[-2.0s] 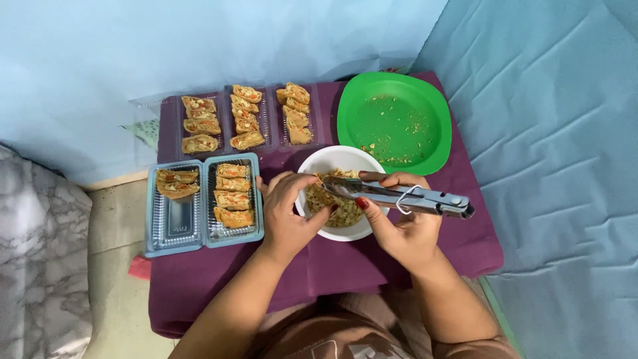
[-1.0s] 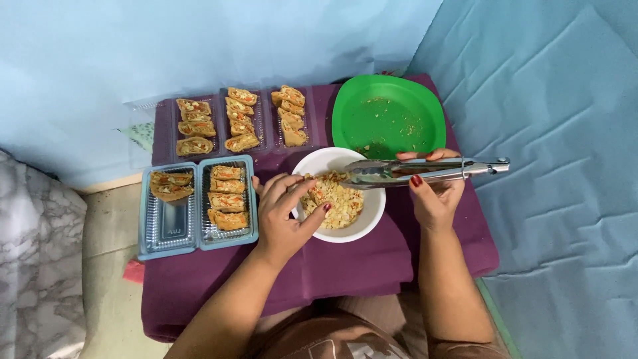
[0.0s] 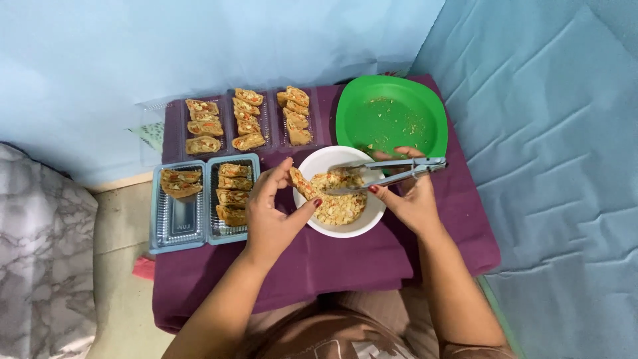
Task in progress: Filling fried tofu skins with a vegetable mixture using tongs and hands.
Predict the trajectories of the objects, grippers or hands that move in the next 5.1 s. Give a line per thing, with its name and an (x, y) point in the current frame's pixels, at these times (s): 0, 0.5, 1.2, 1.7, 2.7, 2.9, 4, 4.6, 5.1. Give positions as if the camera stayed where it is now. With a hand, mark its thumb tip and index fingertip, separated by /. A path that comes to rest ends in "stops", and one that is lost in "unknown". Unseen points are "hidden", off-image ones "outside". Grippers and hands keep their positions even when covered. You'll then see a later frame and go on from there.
metal tongs: (387, 174) (374, 179) stops
fried tofu skin pocket: (304, 185) (320, 180) (318, 184) (318, 186) (318, 187) (319, 186) (319, 185) (317, 184) (311, 176)
left hand: (315, 202)/(288, 162) (331, 199)/(313, 156) (332, 202)/(305, 160) (331, 204)/(308, 163) (332, 204)/(309, 161) (331, 205)/(310, 161) (332, 203)/(308, 162) (327, 201)/(303, 159) (319, 193)/(299, 156)
right hand: (367, 189)/(394, 154) (436, 191)/(472, 160) (323, 185)/(320, 165) (323, 185)/(316, 170) (325, 190)/(318, 171) (326, 189)/(318, 170) (329, 193)/(324, 171) (353, 182)/(345, 157) (404, 205)/(409, 177)

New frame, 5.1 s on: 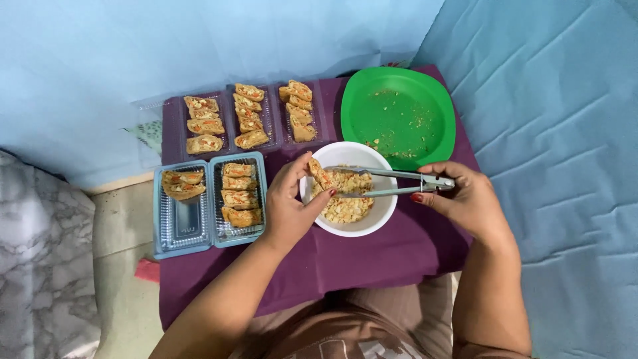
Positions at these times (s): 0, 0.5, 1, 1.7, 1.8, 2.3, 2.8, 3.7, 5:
metal tongs: (391, 182) (363, 145) (391, 183) (391, 167) (403, 157) (384, 153) (392, 156) (396, 177) (415, 156)
right hand: (417, 202)/(421, 173) (348, 173)/(359, 135) (386, 214)/(377, 183) (372, 190)/(376, 160) (380, 178)/(393, 150) (361, 169)/(375, 147) (372, 172)/(385, 146) (376, 200)/(383, 178) (394, 173)/(407, 154)

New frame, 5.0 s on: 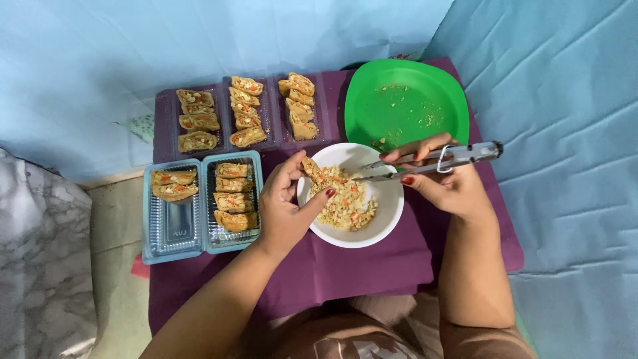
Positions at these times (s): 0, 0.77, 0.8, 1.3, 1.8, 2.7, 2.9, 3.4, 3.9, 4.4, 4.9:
metal tongs: (426, 163) (402, 162) (402, 162) (417, 162) (398, 168) (441, 162) (438, 163) (433, 172) (441, 167) (458, 148) (419, 166)
fried tofu skin pocket: (315, 174) (317, 174) (317, 174) (319, 175) (319, 175) (325, 182) (326, 182) (325, 183) (324, 182) (322, 176) (321, 176)
left hand: (328, 193)/(301, 155) (330, 193)/(302, 154) (329, 193)/(301, 154) (332, 195)/(304, 155) (332, 195)/(304, 155) (338, 200)/(315, 160) (337, 200)/(315, 160) (339, 198)/(317, 159) (340, 198)/(315, 158) (336, 195)/(327, 181) (336, 194)/(328, 180)
right hand: (401, 180)/(416, 159) (376, 176)/(391, 157) (376, 175)/(391, 157) (384, 177)/(402, 159) (372, 181)/(386, 166) (419, 172)/(448, 151) (413, 174)/(444, 153) (409, 184)/(437, 164) (420, 181)/(450, 157) (443, 152)/(471, 134) (387, 185)/(404, 167)

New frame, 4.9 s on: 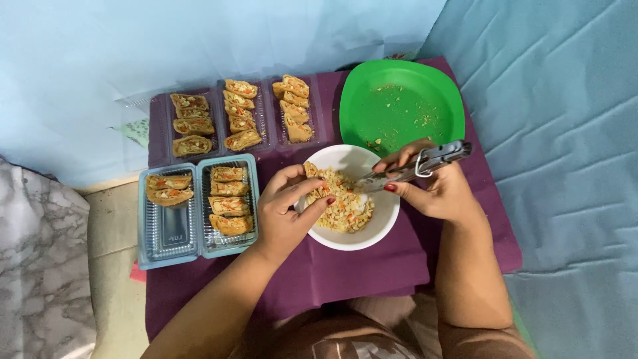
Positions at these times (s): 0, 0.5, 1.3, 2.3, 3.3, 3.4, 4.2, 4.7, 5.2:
metal tongs: (413, 167) (404, 168) (427, 167) (443, 157) (439, 155) (439, 155) (439, 154) (438, 152) (428, 149)
left hand: (331, 196)/(322, 183) (331, 195)/(322, 183) (337, 203)/(313, 169) (333, 202)/(320, 186) (333, 200)/(315, 186) (330, 199)/(316, 186) (330, 198)/(321, 185) (333, 198)/(327, 191) (330, 203)/(307, 162)
right hand: (382, 186)/(398, 168) (374, 188)/(388, 176) (408, 178)/(436, 158) (426, 164)/(454, 145) (424, 163)/(450, 141) (424, 163)/(450, 141) (424, 164)/(449, 143) (422, 160)/(447, 139) (410, 154)/(437, 133)

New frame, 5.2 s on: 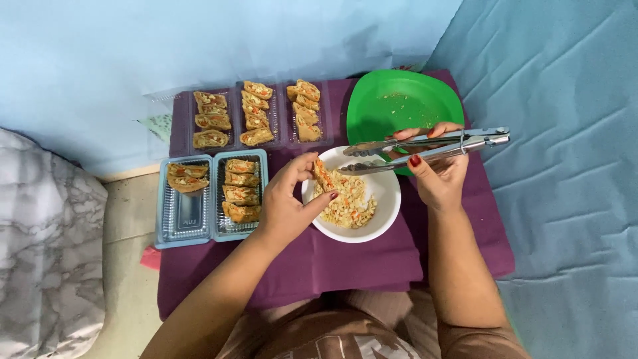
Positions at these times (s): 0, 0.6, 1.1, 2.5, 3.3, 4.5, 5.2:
metal tongs: (425, 149) (426, 146) (430, 147) (429, 149) (421, 180) (385, 194) (432, 164)
fried tofu skin pocket: (323, 176) (318, 185) (325, 186) (314, 187) (321, 183) (317, 179) (328, 188)
left hand: (333, 195)/(314, 156) (330, 201)/(308, 164) (335, 202)/(314, 174) (326, 197)/(311, 182) (332, 194)/(310, 163) (329, 195)/(301, 163) (342, 200)/(320, 171)
right hand: (408, 152)/(433, 134) (410, 150)/(435, 132) (414, 150)/(438, 132) (411, 152)/(436, 134) (405, 200)/(412, 173) (364, 208)/(373, 200) (408, 175)/(431, 159)

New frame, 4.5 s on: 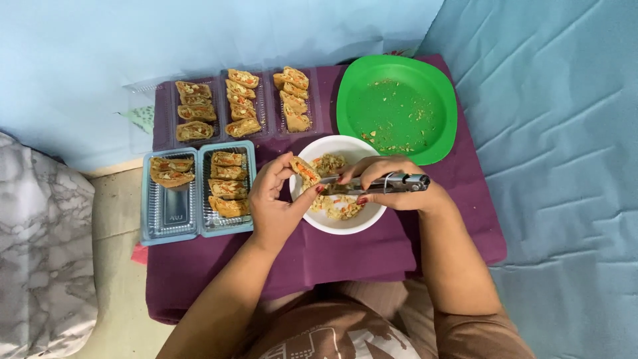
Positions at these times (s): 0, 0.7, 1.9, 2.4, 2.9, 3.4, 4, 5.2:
metal tongs: (374, 185) (421, 154) (412, 154) (410, 142) (377, 143) (368, 149) stops
fried tofu skin pocket: (305, 172) (316, 180) (318, 185) (320, 181) (319, 189) (324, 190) (327, 186) (330, 188)
left hand: (318, 188)/(288, 155) (332, 193)/(308, 163) (335, 196)/(313, 163) (333, 195)/(309, 158) (335, 201)/(312, 172) (337, 198)/(318, 177) (328, 192)/(317, 171) (329, 196)/(319, 168)
right hand: (353, 200)/(362, 192) (397, 166)/(421, 149) (387, 166)/(407, 148) (392, 152)/(413, 127) (375, 150)/(393, 104) (374, 166)/(378, 144) (343, 191)/(329, 181) (347, 190)/(335, 179)

